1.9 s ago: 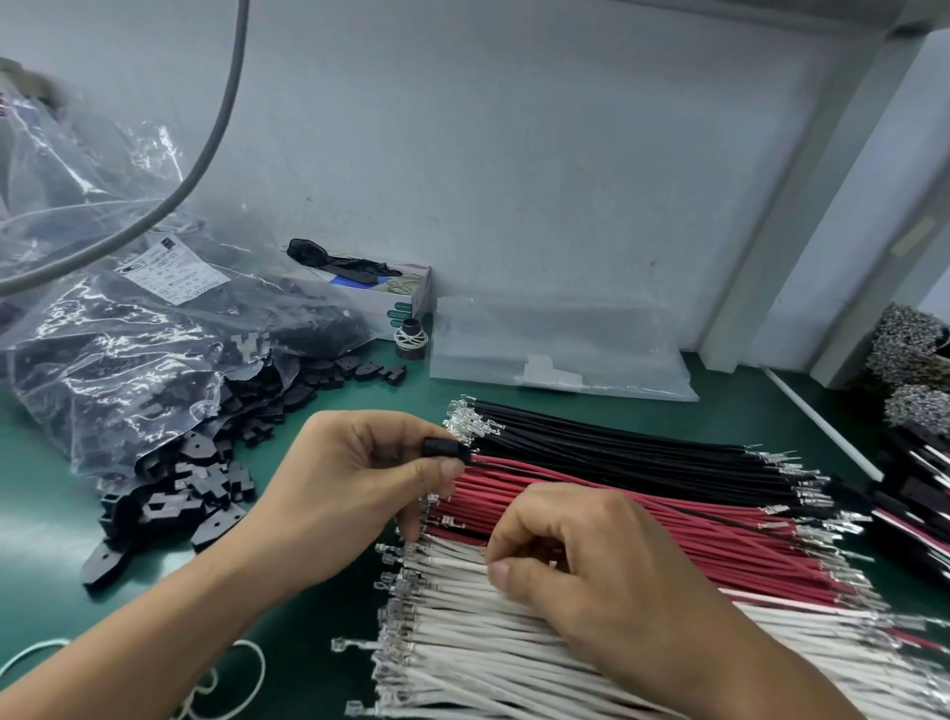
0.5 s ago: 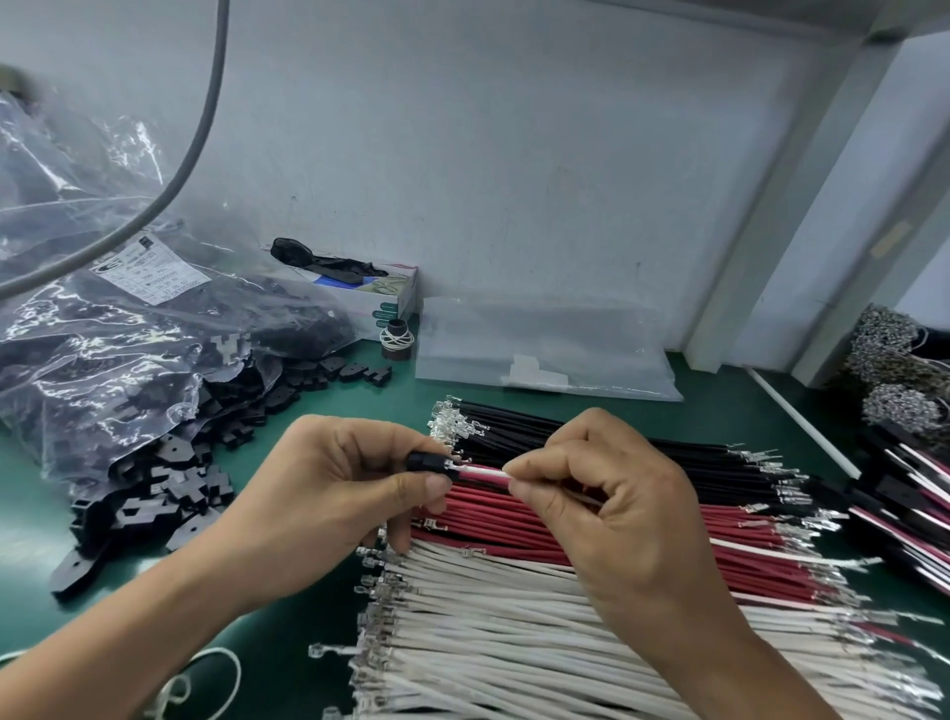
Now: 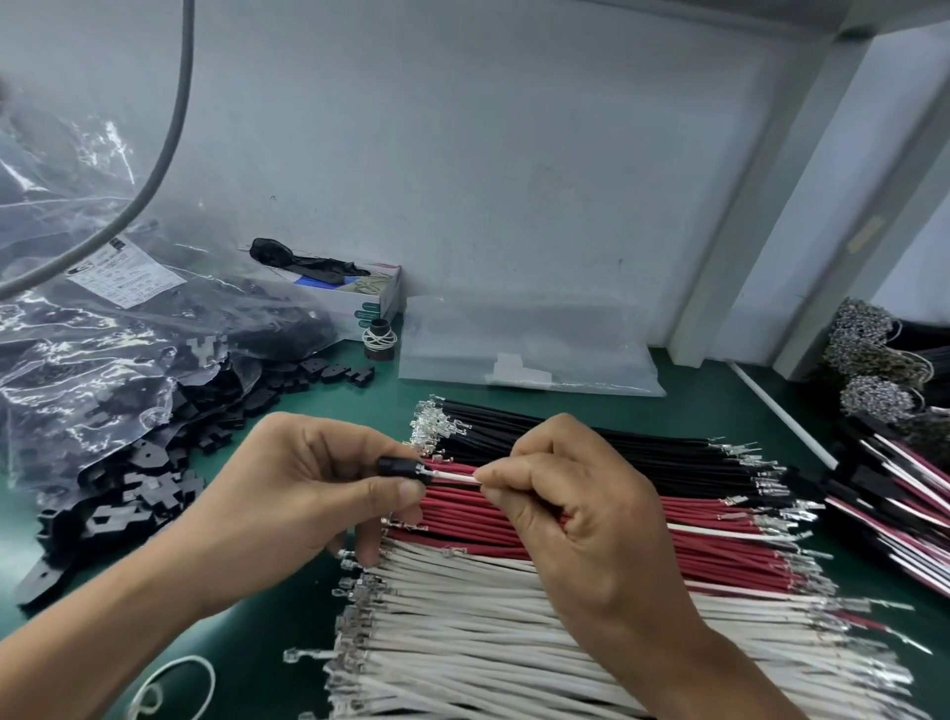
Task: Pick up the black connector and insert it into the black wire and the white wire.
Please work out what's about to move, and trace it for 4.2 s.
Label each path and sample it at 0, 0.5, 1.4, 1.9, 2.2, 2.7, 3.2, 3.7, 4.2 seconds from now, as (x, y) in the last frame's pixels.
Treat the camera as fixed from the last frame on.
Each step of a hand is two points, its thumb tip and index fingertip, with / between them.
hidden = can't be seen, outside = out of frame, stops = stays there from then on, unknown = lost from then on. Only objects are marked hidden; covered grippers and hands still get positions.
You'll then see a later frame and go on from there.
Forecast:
black connector with black and red wires: (396, 468) (390, 473) (412, 484) (413, 483) (415, 481) (405, 472) (408, 484) (413, 496) (419, 511)
white wire with metal terminals: (631, 518) (645, 528) (658, 566) (658, 563) (664, 569) (657, 560) (669, 565) (680, 571) (668, 571)
left hand: (415, 489)/(423, 472) (408, 496)/(414, 489) (423, 507)/(428, 509) (427, 509)/(436, 501) (431, 507)/(432, 514) (426, 494)/(430, 497) (428, 512)/(439, 495) (438, 520)/(437, 517) (449, 536)/(442, 535)
right hand: (486, 477)/(477, 472) (476, 477)/(473, 473) (476, 507)/(478, 510) (474, 508)/(478, 511) (479, 504)/(482, 512) (477, 490)/(477, 499) (484, 495)/(481, 503) (499, 491)/(502, 507) (481, 506)/(482, 515)

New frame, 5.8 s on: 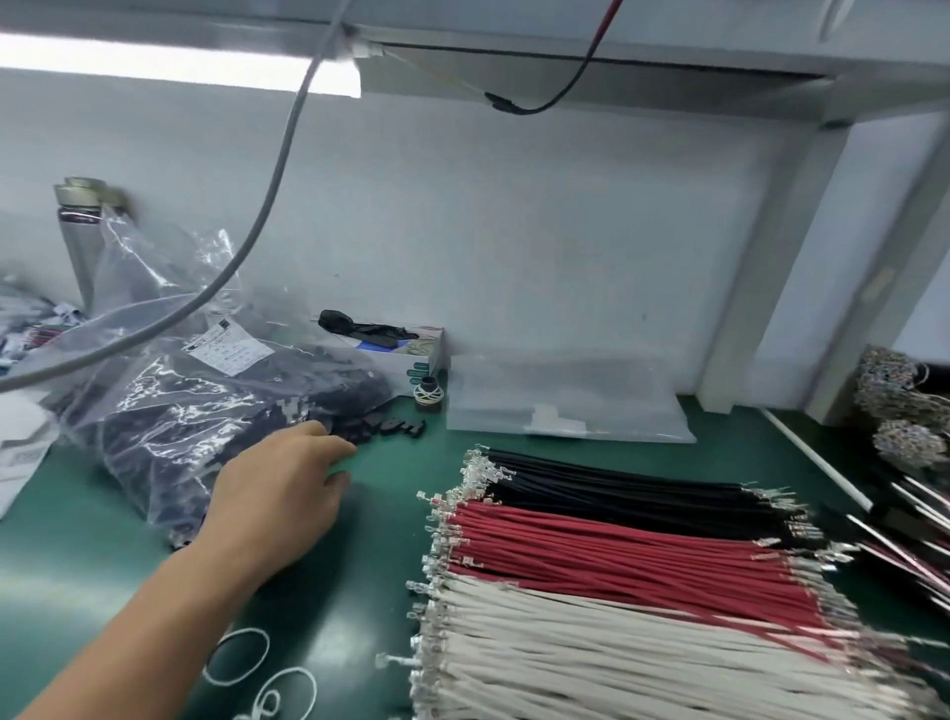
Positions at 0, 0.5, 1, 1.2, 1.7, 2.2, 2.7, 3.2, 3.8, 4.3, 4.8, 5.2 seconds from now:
black plastic connector: hidden hidden hidden hidden hidden hidden (422, 453) (468, 463) (496, 497) (501, 495) (500, 508) (513, 506)
black wire with metal terminals: hidden hidden hidden hidden hidden hidden hidden (586, 464) (567, 473) (556, 501) (542, 513) (544, 508)

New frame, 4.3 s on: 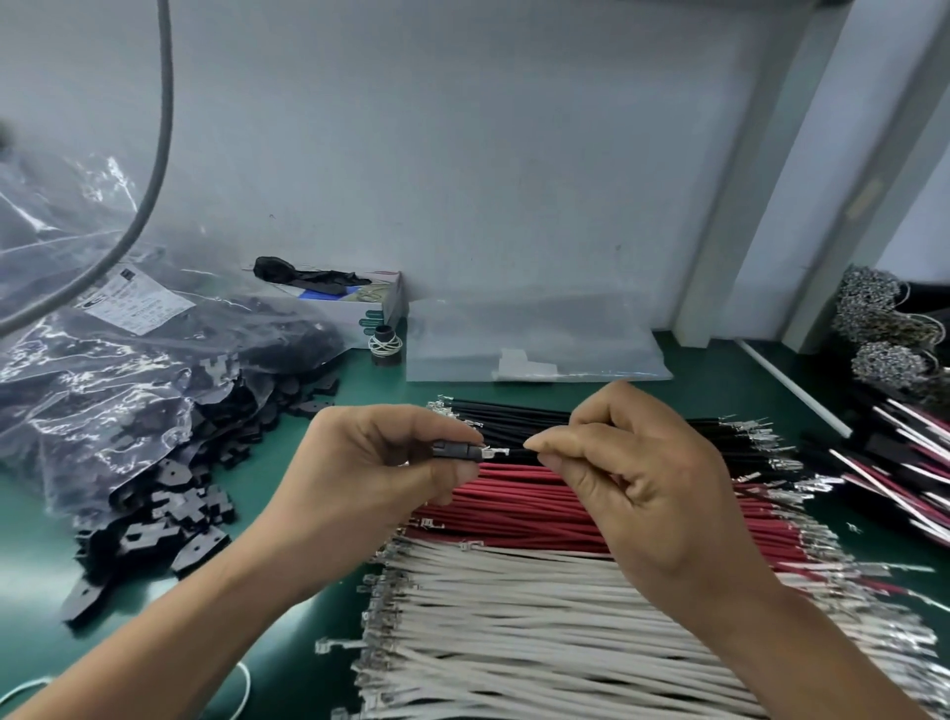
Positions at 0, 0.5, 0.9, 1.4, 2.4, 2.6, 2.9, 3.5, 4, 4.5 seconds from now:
black plastic connector: (456, 450) (457, 465) (470, 462) (459, 430) (437, 420) (436, 418) (451, 432) (456, 429) (462, 435) (470, 451)
black wire with metal terminals: (520, 453) (503, 467) (506, 461) (497, 432) (513, 421) (506, 409) (512, 429) (512, 442) hidden hidden
red wire with metal terminals: hidden hidden hidden hidden (520, 406) (512, 419) (511, 438) (517, 446) (521, 447) (515, 463)
left hand: (473, 480)/(480, 443) (472, 483)/(485, 453) (489, 483)/(491, 448) (471, 449)/(479, 408) (434, 437)/(456, 413) (433, 434)/(456, 410) (461, 451)/(471, 424) (451, 444)/(466, 421) (456, 448)/(472, 427) (468, 461)/(476, 443)
right hand: (550, 448)/(533, 434) (527, 460)/(513, 457) (519, 457)/(518, 466) (527, 425)/(529, 420) (583, 409)/(570, 402) (576, 440)/(548, 407) (551, 442)/(538, 437) (543, 451)/(535, 454) (548, 450)/(545, 468) (542, 459)/(536, 474)

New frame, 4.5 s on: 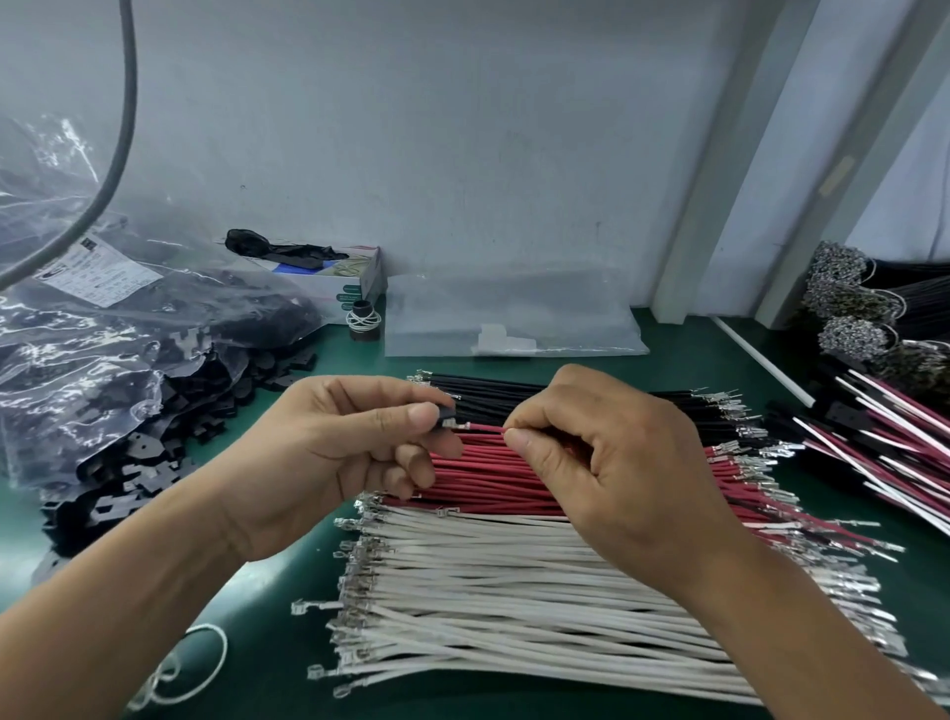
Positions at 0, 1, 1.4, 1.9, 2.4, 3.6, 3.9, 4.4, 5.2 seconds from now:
black plastic connector: (444, 417) (423, 405) (424, 403) (425, 408) (426, 410) (442, 436) (444, 439) (444, 434) (447, 459)
red wire with metal terminals: (488, 429) (496, 420) (490, 426) (499, 419) (488, 430) (491, 444) (486, 443) (481, 442) (482, 466)
left hand: (440, 425)/(451, 411) (440, 432)/(453, 408) (441, 434)/(455, 408) (453, 435)/(456, 405) (454, 442)/(456, 406) (474, 468)/(477, 427) (484, 469)/(492, 431) (463, 456)/(479, 437) (448, 475)/(458, 404)
right hand: (515, 424)/(509, 439) (518, 422)/(495, 423) (511, 425)/(488, 430) (520, 423)/(512, 436) (508, 429)/(496, 445) (508, 440)/(500, 454) (501, 440)/(491, 449) (497, 436)/(506, 452) (497, 460)/(495, 474)

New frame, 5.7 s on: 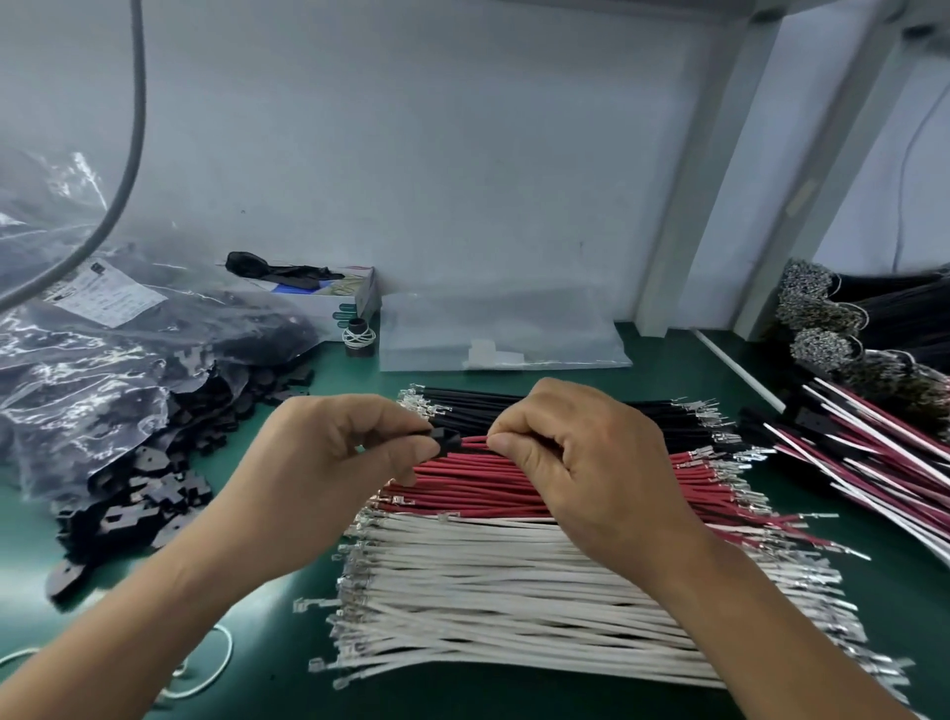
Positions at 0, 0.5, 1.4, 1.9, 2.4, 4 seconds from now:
black plastic connector: (442, 441) (423, 455) (406, 435) (407, 434) (409, 451) (411, 479)
red wire with metal terminals: (473, 442) (464, 466) (466, 452) (459, 450) (451, 448) hidden
white wire with metal terminals: hidden hidden (647, 478) (656, 463) (631, 484) (636, 504)
left hand: (430, 445)/(434, 449) (424, 465)/(432, 441) (416, 456)/(420, 437) (435, 457)/(422, 433) (428, 486)/(424, 450) (434, 512)/(428, 468)
right hand: (493, 430)/(494, 443) (459, 541)/(462, 539) (496, 450)/(494, 464) (498, 437)/(503, 454) (481, 450)/(481, 465) (454, 471)/(465, 484)

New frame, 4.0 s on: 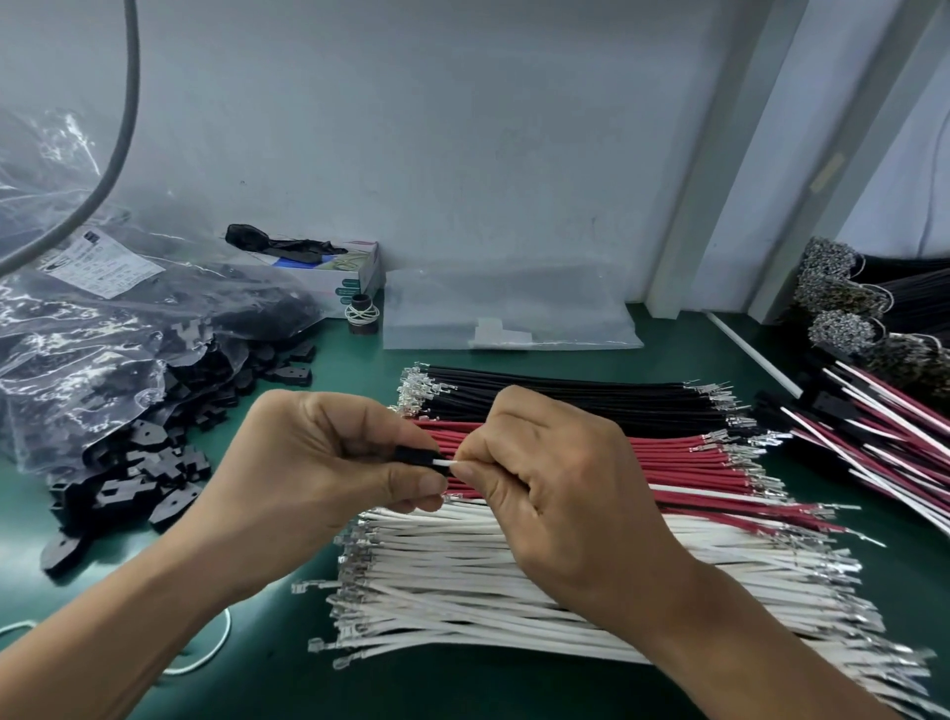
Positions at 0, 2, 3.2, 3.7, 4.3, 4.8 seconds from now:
black plastic connector: hidden (292, 376) (292, 376) (292, 376) (292, 376) (316, 372)

